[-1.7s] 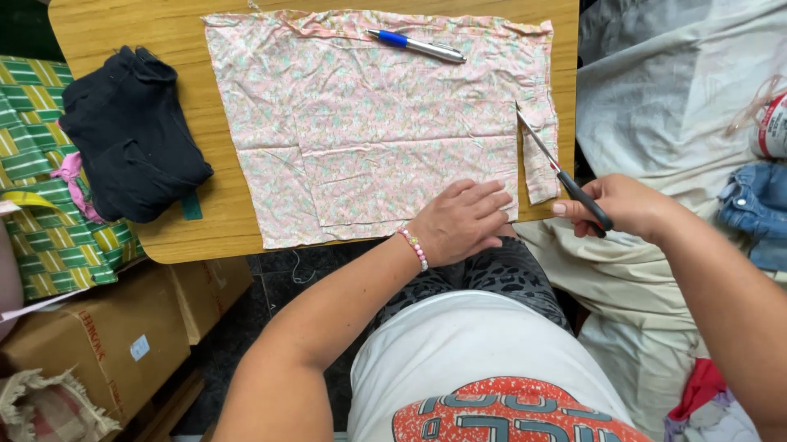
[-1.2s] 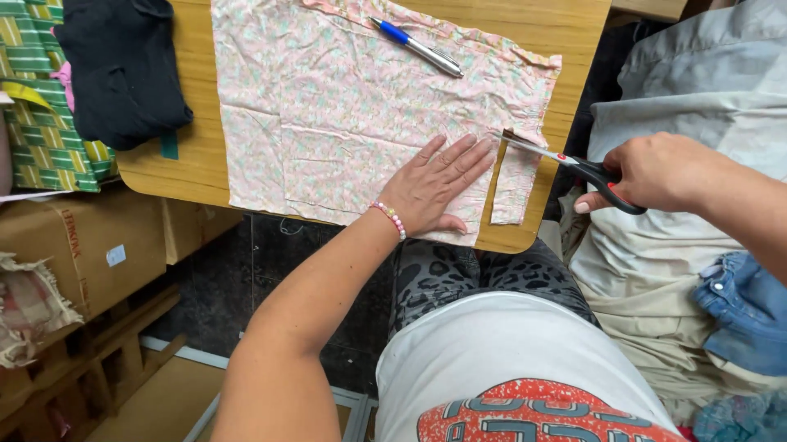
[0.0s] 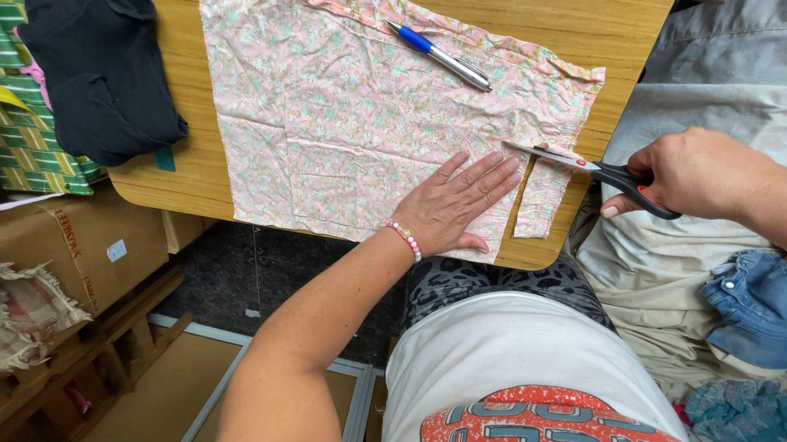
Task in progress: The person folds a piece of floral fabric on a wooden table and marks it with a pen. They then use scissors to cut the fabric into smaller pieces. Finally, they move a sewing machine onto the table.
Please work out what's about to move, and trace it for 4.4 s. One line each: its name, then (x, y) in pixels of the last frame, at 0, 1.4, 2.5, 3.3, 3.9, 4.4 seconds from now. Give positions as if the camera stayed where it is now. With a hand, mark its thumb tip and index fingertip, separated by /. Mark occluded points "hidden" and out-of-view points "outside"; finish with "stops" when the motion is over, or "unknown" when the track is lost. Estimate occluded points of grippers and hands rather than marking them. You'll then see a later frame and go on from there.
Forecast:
black and red handled scissors: (585, 166) (554, 159) (531, 152) (512, 148) (498, 146) (484, 143)
right hand: (605, 213)/(651, 198) (565, 211)/(616, 193) (541, 200)/(587, 181) (534, 189)/(569, 174) (549, 177)/(557, 178) (532, 177)/(536, 175)

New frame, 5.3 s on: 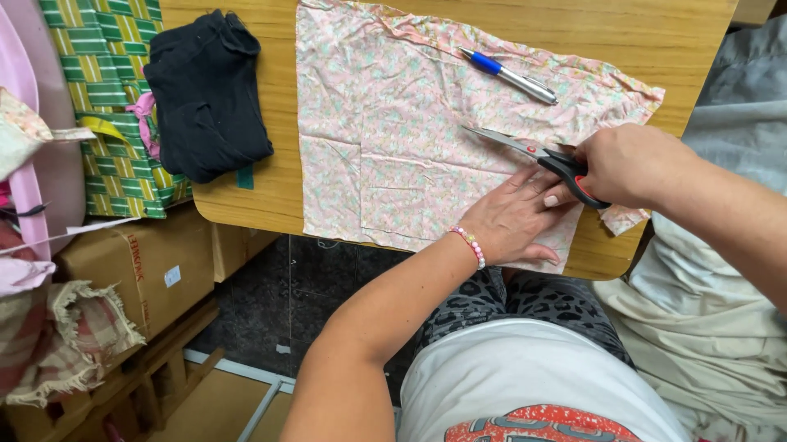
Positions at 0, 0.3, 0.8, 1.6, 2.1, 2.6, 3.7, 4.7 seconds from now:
black and red handled scissors: (536, 152) (534, 157) (527, 163) (515, 160) (503, 160) (496, 156) (479, 151) (469, 144)
left hand: (554, 265)/(568, 202) (484, 240)/(490, 198) (425, 216)/(432, 128) stops
right hand: (557, 192)/(593, 184) (534, 207)/(588, 193) (529, 208)/(577, 198) (514, 206)/(564, 203) (497, 207)/(552, 209) (490, 201)/(543, 208) (466, 195)/(517, 207) (453, 187)/(505, 202)

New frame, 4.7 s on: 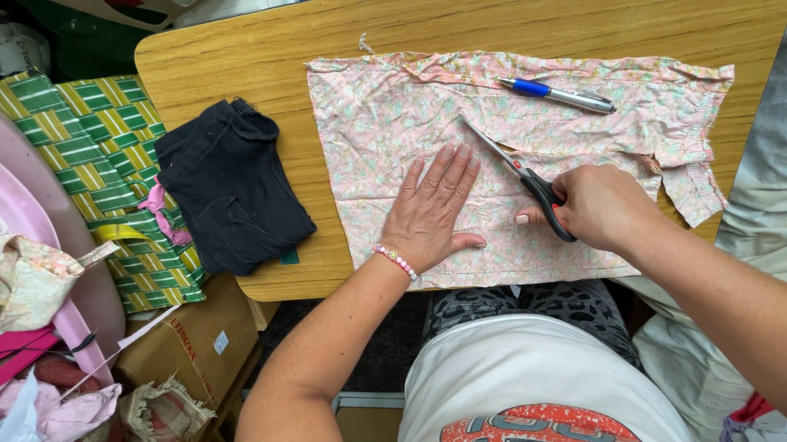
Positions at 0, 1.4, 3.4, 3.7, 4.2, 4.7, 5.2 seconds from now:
black and red handled scissors: (520, 169) (587, 88) (744, 194) (618, 310) (517, 347) (452, 326) (448, 325)
left hand: (485, 247)/(476, 162) (494, 251)/(490, 157) (489, 247)/(455, 156) (460, 262)/(415, 178) (415, 310)/(404, 263) (411, 311)/(413, 263) (411, 314)/(415, 273)
right hand: (515, 219)/(575, 223) (643, 128)/(676, 68) (784, 268)/outside (623, 371)/(645, 353) (508, 389)/(538, 393) (436, 363)/(449, 367) (430, 358)/(443, 366)

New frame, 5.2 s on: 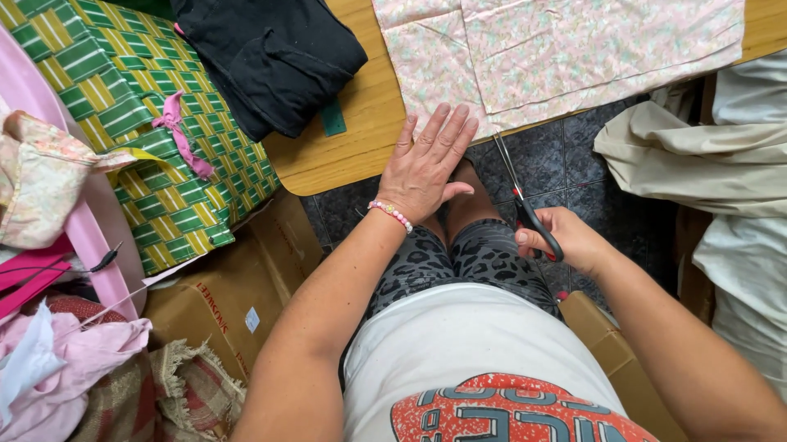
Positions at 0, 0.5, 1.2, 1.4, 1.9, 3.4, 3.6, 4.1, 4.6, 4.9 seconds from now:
black and red handled scissors: (518, 195) (507, 177) (504, 175) (503, 174) (503, 163) (498, 135) (496, 125) (494, 113) (491, 101) (489, 93)
right hand: (505, 237)/(519, 248) (489, 215)/(505, 226) (489, 212)/(505, 229) (491, 210)/(503, 226) (490, 200)/(504, 217) (487, 168)/(499, 195) (482, 160)/(497, 188) (480, 149)/(493, 179) (479, 132)/(495, 165) (475, 127)/(495, 161)

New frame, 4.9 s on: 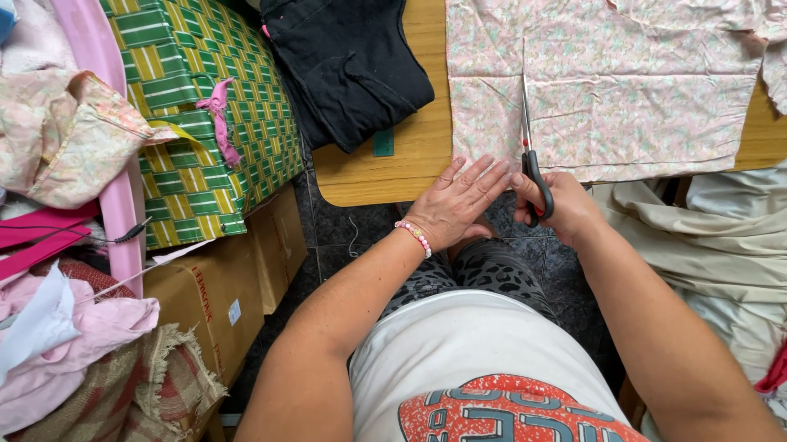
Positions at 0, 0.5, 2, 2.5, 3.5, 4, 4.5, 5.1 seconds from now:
black and red handled scissors: (528, 146) (528, 133) (528, 104) (529, 96) (550, 181) (504, 129) (470, 95) (469, 70)
pink floral fabric: (603, 76) (603, 76) (603, 76) (603, 76) (643, 36) (649, 32) (621, 33) (607, 48)
left hand: (491, 238)/(511, 176) (489, 239)/(511, 178) (493, 239)/(509, 178) (495, 238)/(510, 178) (471, 54)/(465, 50) outside (514, 6)/outside (490, 29)/outside
right hand: (509, 173)/(519, 206) (512, 159)/(515, 193) (511, 127)/(514, 165) (509, 118)/(515, 159) (525, 219)/(529, 244) (466, 155)/(460, 179) (435, 101)/(414, 127) (437, 65)/(407, 85)

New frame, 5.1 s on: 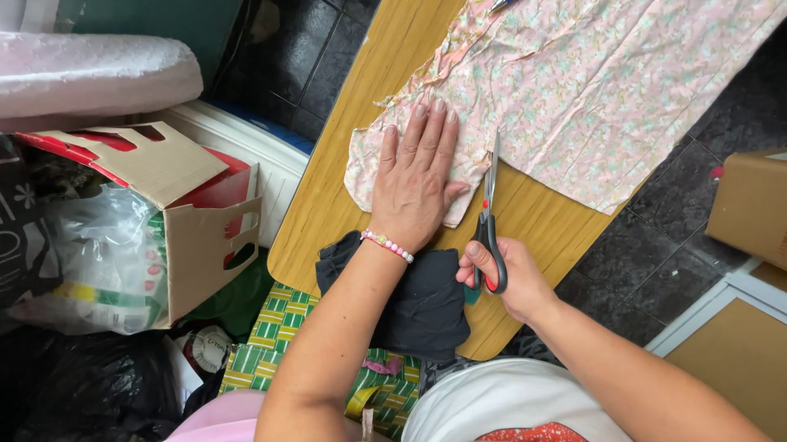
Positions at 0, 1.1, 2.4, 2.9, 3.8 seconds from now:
black and red handled scissors: (486, 207) (495, 227) (484, 202) (484, 202) (489, 192)
left hand: (474, 185)/(454, 117) (452, 183)/(449, 125) stops
right hand: (466, 238)/(461, 265) (468, 259)/(465, 280) (455, 233)/(452, 259) (456, 233)/(455, 260) (462, 222)/(463, 249)

